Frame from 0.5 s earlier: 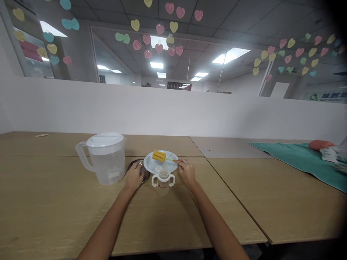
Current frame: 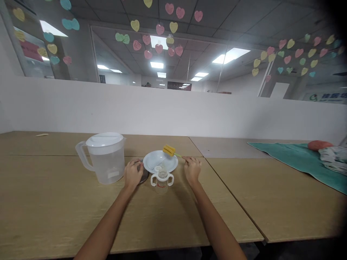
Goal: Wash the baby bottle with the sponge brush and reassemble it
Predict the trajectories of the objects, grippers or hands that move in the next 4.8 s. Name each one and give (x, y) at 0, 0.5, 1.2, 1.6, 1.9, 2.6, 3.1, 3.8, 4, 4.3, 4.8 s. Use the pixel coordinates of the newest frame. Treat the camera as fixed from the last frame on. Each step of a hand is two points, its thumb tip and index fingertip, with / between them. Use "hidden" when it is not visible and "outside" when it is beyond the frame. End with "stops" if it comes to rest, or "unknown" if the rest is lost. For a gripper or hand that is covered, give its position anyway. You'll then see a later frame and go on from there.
yellow sponge brush with green handle: (175, 154) (175, 156) (170, 159) (172, 161) (172, 163) (167, 167) (166, 166) (170, 158) (165, 158) (166, 158) (163, 161)
white bottle collar ring: (157, 168) (157, 168) (157, 168) (157, 168) (157, 168) (148, 169) (151, 167) (146, 164) stops
left hand: (142, 164)/(144, 164) (164, 163)/(165, 163) (149, 164)/(153, 165) (137, 165)/(140, 163) (139, 169)/(142, 163) (145, 169)/(148, 166) (150, 171)/(151, 163) (148, 168)/(144, 157) stops
right hand: (189, 161)/(182, 157) (188, 163)/(181, 159) (185, 163)/(178, 161) (186, 165)/(179, 162) (186, 165)/(179, 163) (179, 168)/(173, 167) (180, 167)/(173, 166) (184, 164)/(177, 161) (181, 163)/(174, 161) (181, 163)/(173, 161) (179, 164)/(171, 163)

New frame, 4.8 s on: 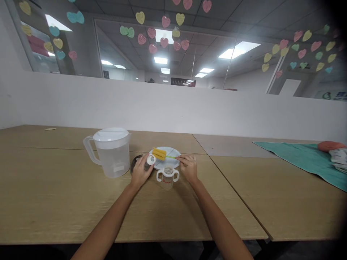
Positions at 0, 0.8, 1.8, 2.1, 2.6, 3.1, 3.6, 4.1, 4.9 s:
white bottle collar ring: (151, 160) (153, 162) (151, 159) (151, 158) (151, 158) (141, 158) (140, 159) (144, 165) (143, 168)
left hand: (152, 164)/(150, 154) (155, 166)/(152, 156) (152, 163)/(149, 153) (152, 163)/(149, 154) (152, 163)/(149, 153) (143, 161)/(140, 152) (143, 161)/(138, 154) (145, 167)/(145, 161) (167, 178)/(169, 166)

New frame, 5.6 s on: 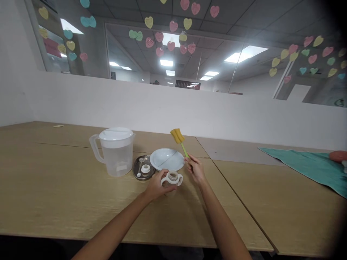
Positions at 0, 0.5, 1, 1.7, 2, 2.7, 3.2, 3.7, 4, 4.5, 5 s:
yellow sponge brush with green handle: (182, 144) (173, 157) (172, 160) (170, 162) (166, 164) (165, 167) (195, 149) (197, 159) (188, 162) (186, 171) (187, 176)
clear baby bottle with white handles: (171, 181) (153, 163) (147, 163) (146, 163) (151, 164) (154, 167) (145, 159) (146, 158) (156, 167) (165, 178) (164, 177)
left hand: (176, 188)/(171, 174) (159, 166)/(153, 156) (153, 162)/(149, 154) (152, 164)/(154, 156) (156, 165)/(159, 159) (157, 167)/(162, 160) (146, 159)/(155, 153) (151, 158)/(143, 149) (161, 171)/(151, 155) (168, 182)/(166, 168) (165, 182)/(164, 166)
right hand: (187, 158)/(186, 153) (186, 160)/(184, 161) (185, 163)/(184, 161) (180, 165)/(179, 164) (175, 167)/(173, 166) (174, 166)/(174, 166) (202, 156)/(202, 158) (203, 162)/(202, 161) (191, 168)/(191, 169) (187, 173)/(188, 175) (185, 156)/(187, 162)

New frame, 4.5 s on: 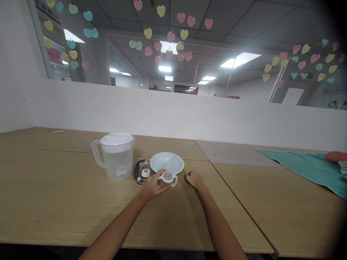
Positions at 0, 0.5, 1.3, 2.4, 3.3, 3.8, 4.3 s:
thin wire straw brush: (169, 162) (169, 162) (167, 163) (170, 152) (174, 141) (165, 142) (161, 149)
clear bottle nipple with straw: (140, 171) (140, 171) (142, 170) (141, 169) (156, 162) (158, 167) (161, 165)
left hand: (168, 185)/(166, 170) (165, 184)/(163, 169) (146, 168)/(142, 168) (145, 169)/(143, 172) (155, 162)/(156, 157) (160, 168)/(162, 168) (162, 168)/(163, 172)
right hand: (187, 175)/(188, 178) (184, 159)/(186, 165) (167, 167)/(166, 164) (174, 151)/(174, 156) (178, 147)/(173, 144) (170, 146)/(169, 145) (162, 150)/(161, 150)

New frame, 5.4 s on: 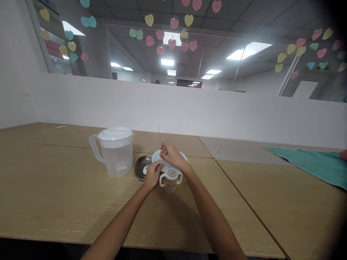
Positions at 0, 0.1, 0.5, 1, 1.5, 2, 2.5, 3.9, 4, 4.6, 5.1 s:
thin wire straw brush: (160, 142) (164, 139) (165, 142) (162, 145) (167, 144) (165, 150) hidden hidden hidden hidden hidden
right hand: (162, 154)/(160, 150) (162, 154)/(162, 150) (163, 155)/(161, 154) (164, 156)/(160, 157) (164, 158)/(163, 158) (158, 148)/(162, 153) (157, 150)/(158, 156) (153, 156)/(155, 162) (153, 158)/(155, 164) (156, 159)/(158, 160) (157, 158)/(160, 161)

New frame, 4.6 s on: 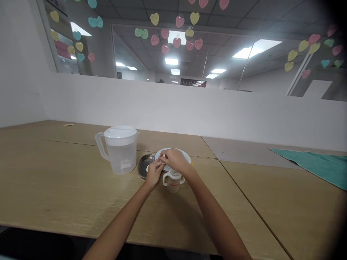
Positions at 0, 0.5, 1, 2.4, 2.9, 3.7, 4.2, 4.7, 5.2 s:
thin wire straw brush: hidden hidden hidden (167, 155) (183, 155) (171, 159) (170, 159) (170, 160) (170, 162)
clear bottle nipple with straw: hidden hidden hidden (164, 161) (164, 162) (169, 162) (172, 157) (172, 161) (175, 154)
left hand: (165, 163)/(167, 166) (163, 163)/(164, 168) (165, 164)/(165, 168) (166, 162)/(168, 164) (167, 163)/(169, 164) (167, 164)/(169, 166) (152, 158)/(156, 158) (151, 166)/(154, 164) (146, 161)/(149, 160)
right hand: (160, 157)/(162, 159) (160, 156)/(163, 160) (160, 156)/(163, 158) (171, 140)/(175, 149) (192, 146)/(193, 153) (170, 164)/(170, 162) (171, 158)/(170, 159) (172, 162)/(171, 164) (171, 152)/(170, 154)

